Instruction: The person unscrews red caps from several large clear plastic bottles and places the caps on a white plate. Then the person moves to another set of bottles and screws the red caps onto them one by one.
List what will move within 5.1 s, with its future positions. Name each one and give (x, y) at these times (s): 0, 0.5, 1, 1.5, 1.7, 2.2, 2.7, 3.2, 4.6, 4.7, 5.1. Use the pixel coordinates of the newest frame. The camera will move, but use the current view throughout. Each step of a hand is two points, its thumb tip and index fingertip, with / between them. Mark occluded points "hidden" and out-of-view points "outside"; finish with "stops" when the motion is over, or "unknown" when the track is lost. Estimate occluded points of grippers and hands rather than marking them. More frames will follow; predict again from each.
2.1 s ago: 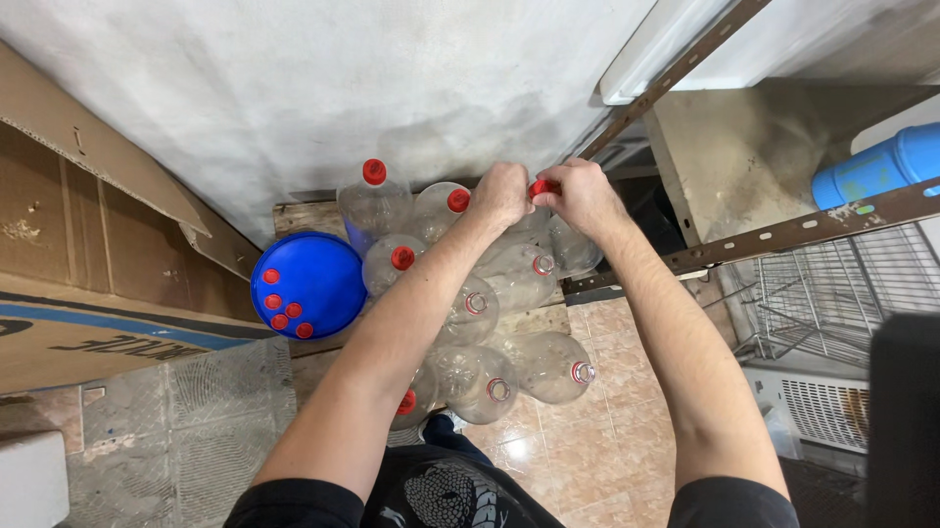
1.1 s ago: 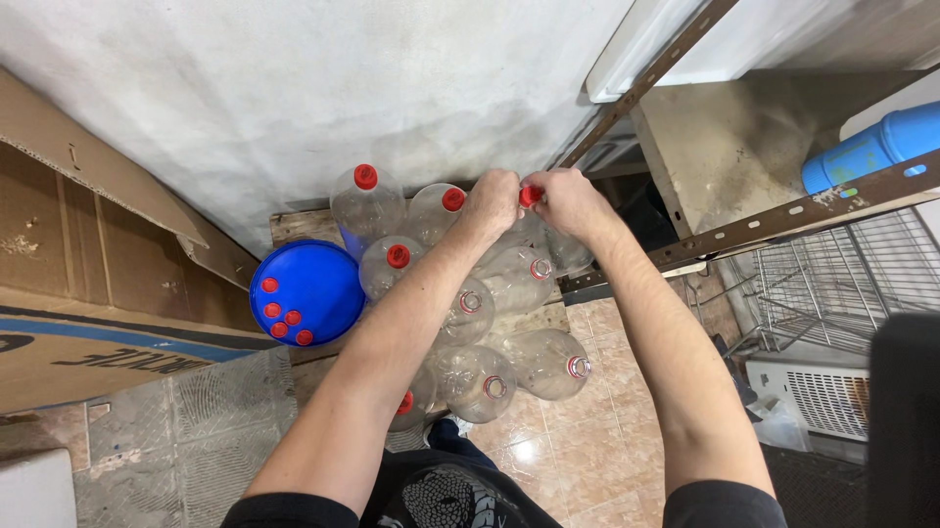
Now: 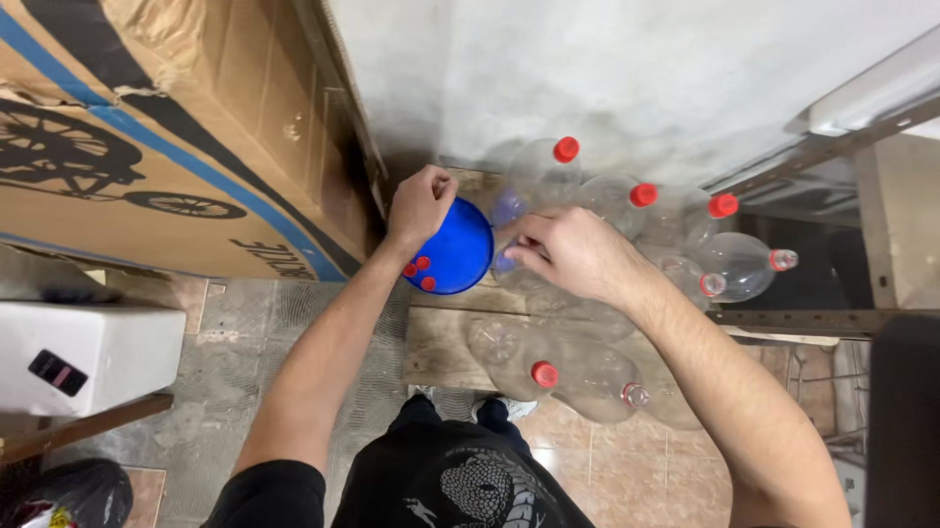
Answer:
red bottle cap: hidden hidden (481, 200) (734, 252) (756, 278) (712, 278) (713, 278) (708, 282) (721, 282) stops
red bottle cap: (409, 248) (409, 248) (409, 248) (409, 248) (409, 248) (409, 248) (409, 248) (409, 248) hidden hidden (493, 215)
left hand: (457, 185)/(449, 180) (423, 233)/(414, 215) (493, 204)/(491, 190) (718, 244)/(710, 221) (707, 304)/(707, 257) (681, 291)/(685, 264) (682, 295)/(687, 266) (679, 293)/(685, 267) (431, 242)/(435, 233) (420, 248)/(425, 244) (500, 220)/(495, 205)
right hand: (512, 253)/(514, 245) (492, 254)/(499, 246) (518, 231)/(522, 214) (719, 269)/(727, 239) (741, 292)/(746, 272) (697, 292)/(707, 273) (701, 284)/(713, 286) (699, 272)/(723, 293) (510, 298)/(525, 288) (521, 303)/(533, 293) (564, 278)/(576, 266)

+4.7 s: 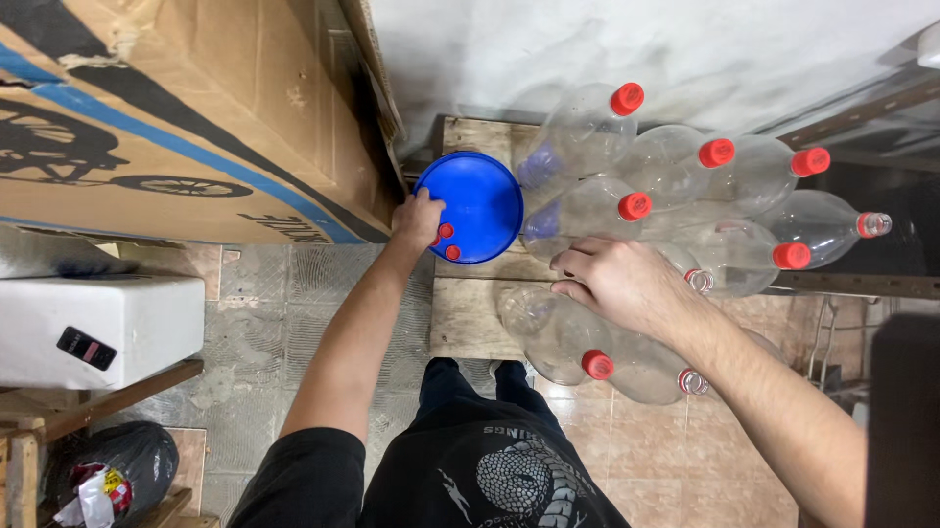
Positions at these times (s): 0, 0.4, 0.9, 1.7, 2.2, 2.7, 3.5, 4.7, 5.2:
red bottle cap: hidden (522, 184) (743, 273) (706, 285) (695, 281) (708, 281) (705, 281) (715, 272) (715, 272)
red bottle cap: (445, 230) (445, 230) (445, 230) (445, 230) (445, 230) (445, 230) (445, 230) hidden (496, 209)
left hand: (434, 214)/(439, 209) (528, 188)/(523, 171) (713, 284)/(723, 253) (658, 297)/(683, 259) (652, 296)/(673, 257) (662, 292)/(679, 250) (660, 298)/(680, 251) (462, 240)/(457, 217) (498, 219)/(495, 200)
right hand: (557, 288)/(570, 276) (611, 264)/(625, 250) (724, 288)/(734, 255) (681, 297)/(721, 288) (682, 293)/(691, 270) (673, 294)/(723, 286) (678, 297)/(708, 267) (551, 285)/(558, 272) (578, 279)/(588, 268)

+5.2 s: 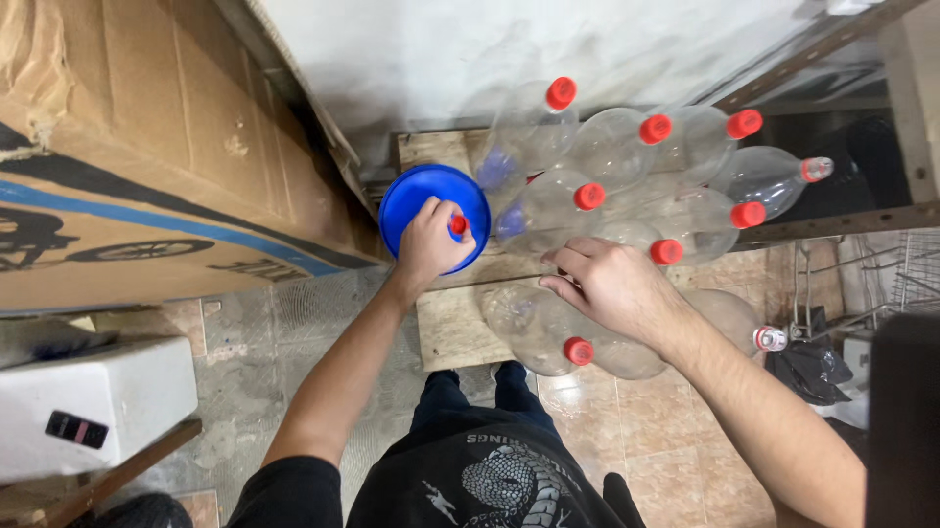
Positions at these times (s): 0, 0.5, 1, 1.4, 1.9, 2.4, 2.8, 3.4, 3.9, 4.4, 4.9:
red bottle cap: (458, 224) (776, 222) (832, 172) (809, 165) (822, 168) (811, 167) (800, 160) (833, 166) stops
red bottle cap: (410, 257) (410, 257) (410, 257) (410, 257) (410, 257) (410, 257) (410, 257) (410, 257) (429, 253) (452, 247) (479, 240)
left hand: (463, 232)/(457, 215) (723, 243)/(740, 198) (776, 196)/(767, 162) (757, 180)/(747, 177) (775, 164)/(770, 176) (758, 153)/(753, 162) (766, 156)/(760, 171) (790, 180)/(798, 139) (518, 232)/(517, 218) (429, 267)/(423, 244) (486, 243)/(488, 226)
right hand: (545, 279)/(553, 267) (736, 238)/(748, 202) (810, 181)/(813, 157) (792, 179)/(796, 155) (794, 179)/(811, 143) (791, 180)/(813, 170) (786, 170)/(809, 170) (826, 176)/(835, 147) (593, 290)/(589, 274) (526, 298)/(527, 286) (605, 308)/(606, 292)

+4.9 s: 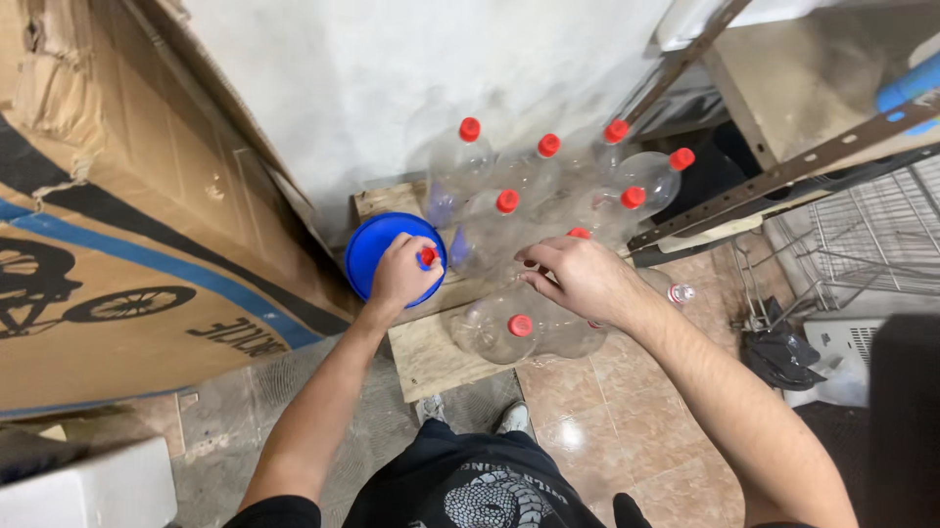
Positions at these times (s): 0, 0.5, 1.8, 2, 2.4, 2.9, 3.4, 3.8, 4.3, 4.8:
red bottle cap: (427, 257) (657, 265) hidden hidden (704, 285) stops
red bottle cap: (404, 288) (404, 288) (404, 288) (404, 288) (404, 288) (404, 288) (409, 282) (413, 278) (417, 272) (588, 286)
left hand: (435, 260)/(434, 244) (652, 275)/(657, 257) (649, 296)/(661, 292) (664, 289)/(665, 290) (649, 254)/(649, 246) (426, 261)/(418, 245) (418, 286)/(412, 277) (427, 267)/(419, 265) (424, 276)/(416, 265) (580, 300)/(588, 276)
right hand: (528, 276)/(527, 264) (695, 281)/(716, 248) (631, 298)/(655, 265) (631, 301)/(657, 266) (699, 296)/(745, 248) (546, 324)/(549, 296) (752, 333)/(691, 275) (769, 352)/(698, 299) (654, 336)/(636, 307) (572, 323)/(594, 289)

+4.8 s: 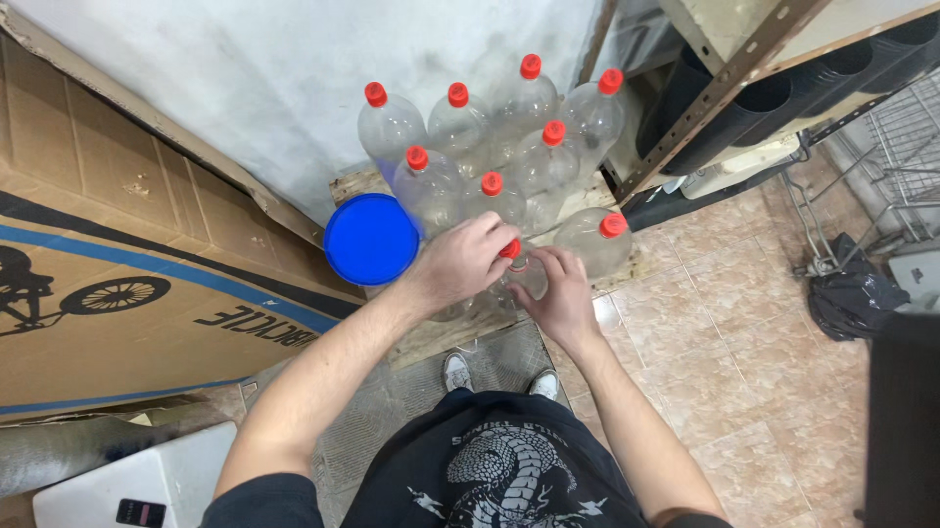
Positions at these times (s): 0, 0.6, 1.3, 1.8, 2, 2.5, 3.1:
red bottle cap: (510, 248) (527, 266) (523, 263) (521, 261) (521, 260) (524, 256) (524, 265)
left hand: (507, 263)/(510, 237) (529, 276)/(509, 272) (518, 275)/(514, 268) (518, 260)/(510, 262) (513, 267)/(507, 254) (521, 268)/(511, 251) (518, 273)/(512, 260)

